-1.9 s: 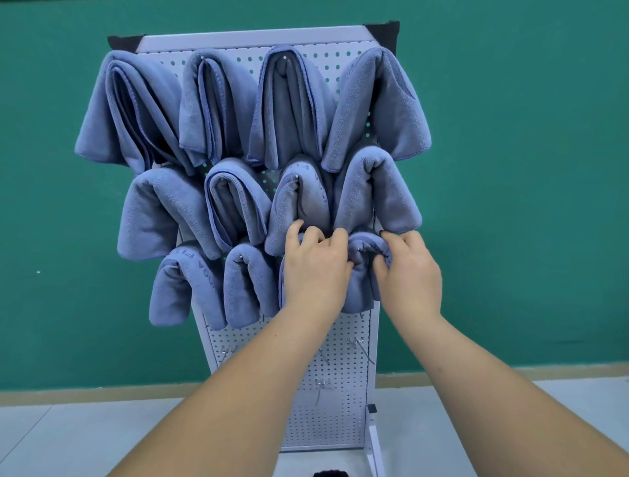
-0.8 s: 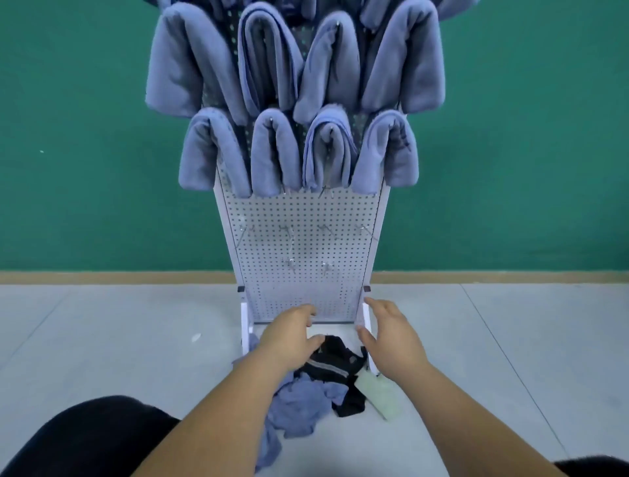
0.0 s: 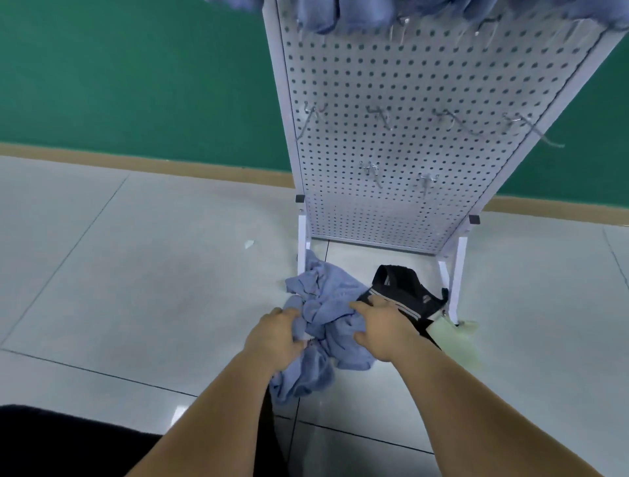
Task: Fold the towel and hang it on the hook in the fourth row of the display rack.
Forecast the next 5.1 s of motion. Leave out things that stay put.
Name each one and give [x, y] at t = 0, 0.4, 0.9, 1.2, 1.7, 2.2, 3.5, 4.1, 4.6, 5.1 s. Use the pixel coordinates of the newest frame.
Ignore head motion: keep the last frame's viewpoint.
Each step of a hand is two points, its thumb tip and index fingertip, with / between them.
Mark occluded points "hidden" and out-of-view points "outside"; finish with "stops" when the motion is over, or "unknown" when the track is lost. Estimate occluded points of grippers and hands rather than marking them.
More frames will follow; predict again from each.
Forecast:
blue towel: [334, 320] [325, 311] [338, 323] [359, 326] [488, 356] [477, 370] [416, 281] [443, 310] [433, 259] [473, 307]
left hand: [302, 341]/[297, 313] [293, 341]/[288, 318] [323, 298]/[320, 272] [353, 235]/[353, 242] [422, 125]/[379, 164] [423, 253]/[424, 209] [306, 191]/[306, 203] [415, 229]/[414, 236] [343, 194]/[348, 198] [416, 214]/[428, 208]
right hand: [355, 331]/[351, 302] [334, 324]/[334, 298] [336, 287]/[333, 276] [374, 242]/[365, 243] [497, 202]/[489, 202] [463, 220]/[466, 223] [490, 277]/[504, 281] [457, 247]/[463, 249] [503, 232]/[517, 227] [467, 234]/[449, 211]

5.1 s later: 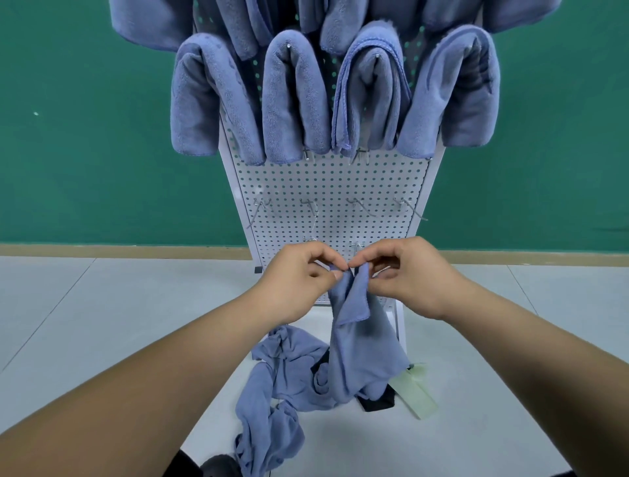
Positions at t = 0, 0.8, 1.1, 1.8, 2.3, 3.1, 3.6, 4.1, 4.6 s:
blue towel: [362, 334] [353, 333] [348, 340] [356, 306] [362, 300] [375, 290] [364, 318] [365, 329] [369, 304]
left hand: [336, 275]/[342, 270] [342, 275]/[341, 257] [353, 281]/[345, 267] [284, 264]/[284, 258] [278, 273]/[274, 272] [285, 245]/[283, 246] [347, 262]/[341, 267] [363, 271]/[367, 271] [334, 279]/[339, 263]
right hand: [370, 286]/[354, 271] [360, 271]/[366, 267] [355, 277]/[363, 278] [431, 292]/[439, 292] [450, 262]/[448, 261] [464, 235]/[462, 244] [384, 257]/[389, 261] [369, 272]/[371, 270] [384, 262]/[387, 259]

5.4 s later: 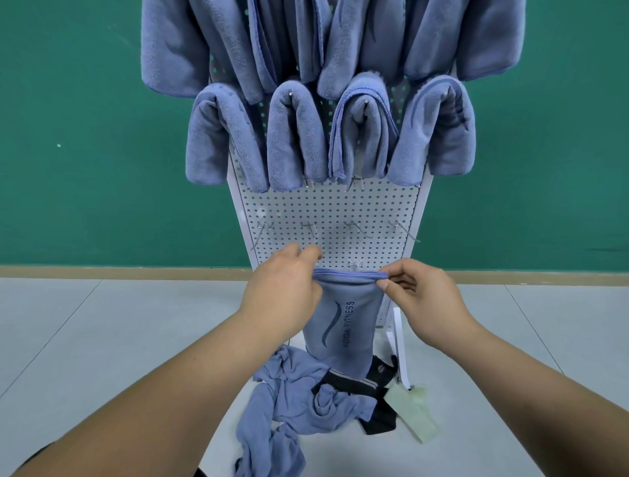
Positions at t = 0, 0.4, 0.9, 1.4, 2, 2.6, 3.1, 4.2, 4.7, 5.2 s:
blue towel: [344, 320] [362, 353] [333, 313] [337, 313] [335, 321] [323, 315] [328, 319] [362, 307] [361, 303] [359, 294]
left hand: [306, 279]/[316, 258] [352, 281]/[349, 282] [283, 242]/[280, 253] [275, 262]/[265, 255] [332, 268]/[327, 273] [314, 265]/[308, 269] [328, 276]/[326, 274] [277, 269]/[256, 247] [316, 294]/[311, 271] [294, 277]/[283, 283]
right hand: [381, 282]/[379, 282] [359, 300]/[361, 283] [389, 360]/[394, 351] [400, 280]/[385, 288] [364, 308]/[367, 277] [373, 298]/[369, 307] [382, 326]/[376, 291] [448, 278]/[444, 252] [428, 286]/[416, 279] [425, 289]/[423, 292]

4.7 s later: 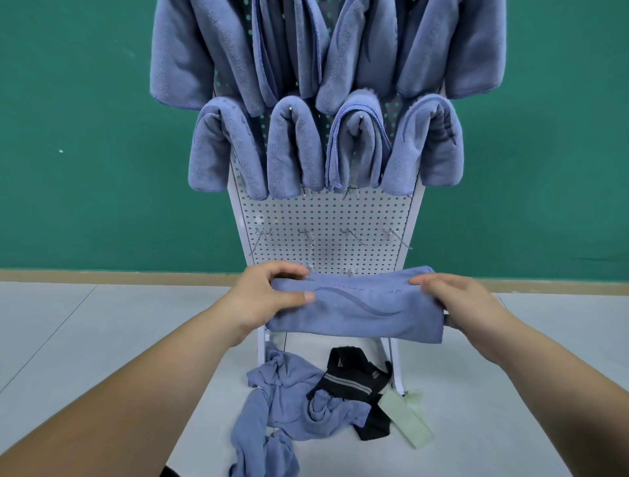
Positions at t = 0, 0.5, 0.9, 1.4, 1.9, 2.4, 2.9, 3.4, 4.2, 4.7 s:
blue towel: [356, 307] [354, 299] [350, 296] [346, 283] [327, 272] [284, 270] [235, 243] [243, 190] [254, 213] [253, 216]
left hand: [312, 298]/[308, 276] [291, 282]/[281, 288] [291, 278]/[280, 280] [329, 266]/[324, 278] [303, 273]/[296, 270] [256, 285]/[258, 261] [237, 235]/[222, 226] [217, 192]/[225, 182] [246, 221]/[243, 231] [241, 264]/[228, 245]
right hand: [420, 291]/[408, 284] [416, 294]/[415, 297] [410, 287]/[416, 291] [335, 305]/[340, 288] [352, 256]/[354, 255] [282, 253]/[295, 237] [246, 246]/[246, 210] [267, 199]/[267, 176] [264, 216]/[270, 205] [263, 260]/[277, 232]

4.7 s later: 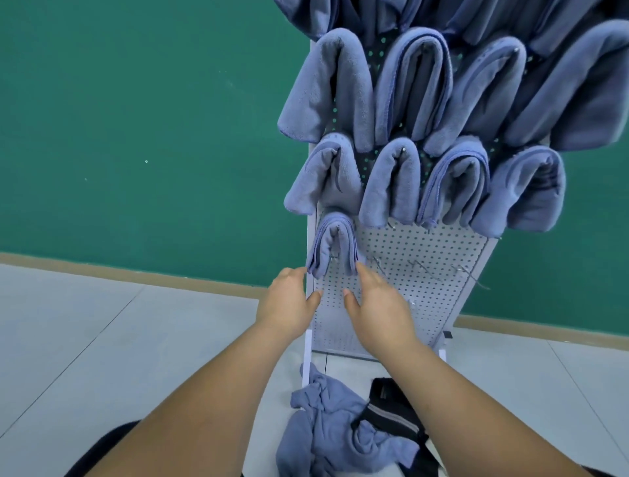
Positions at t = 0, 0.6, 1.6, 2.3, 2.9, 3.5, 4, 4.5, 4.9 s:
blue towel: [297, 450] outside [334, 449] [423, 367] [463, 378] [485, 396] [454, 370] [472, 384] [475, 390]
left hand: [319, 287]/[304, 267] [321, 451]/[324, 425] [319, 415]/[309, 413] [404, 338]/[395, 331] [449, 315]/[440, 314] [449, 328]/[429, 328] [368, 327]/[361, 322] [392, 306]/[388, 305] [454, 324]/[447, 331]
right hand: [346, 287]/[359, 260] [383, 444]/[373, 429] [337, 432]/[337, 424] [437, 335]/[438, 334] [464, 324]/[474, 334] [483, 321]/[487, 323] [521, 325]/[530, 343] [512, 317]/[529, 338] [470, 325]/[476, 334]

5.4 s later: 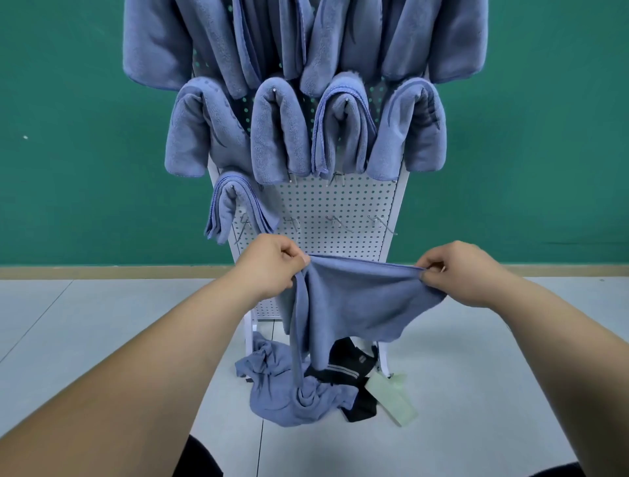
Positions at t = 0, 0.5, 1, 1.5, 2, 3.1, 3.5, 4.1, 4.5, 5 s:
blue towel: [349, 300] [356, 333] [333, 334] [350, 323] [325, 279] [340, 323] [342, 327] [364, 301] [340, 296] [348, 317]
left hand: [305, 257]/[301, 265] [330, 274]/[328, 259] [353, 271]/[346, 257] [305, 241]/[307, 231] [256, 226]/[263, 223] [338, 261]/[331, 253] [320, 262]/[331, 247] [323, 280]/[321, 275] [313, 252]/[312, 238] [337, 245]/[339, 246]
right hand: [432, 275]/[418, 278] [375, 288]/[362, 274] [354, 274]/[366, 277] [374, 291]/[387, 275] [408, 269]/[424, 274] [352, 255]/[360, 253] [338, 261]/[347, 257] [388, 252]/[399, 242] [394, 262]/[399, 252] [362, 325]/[351, 295]

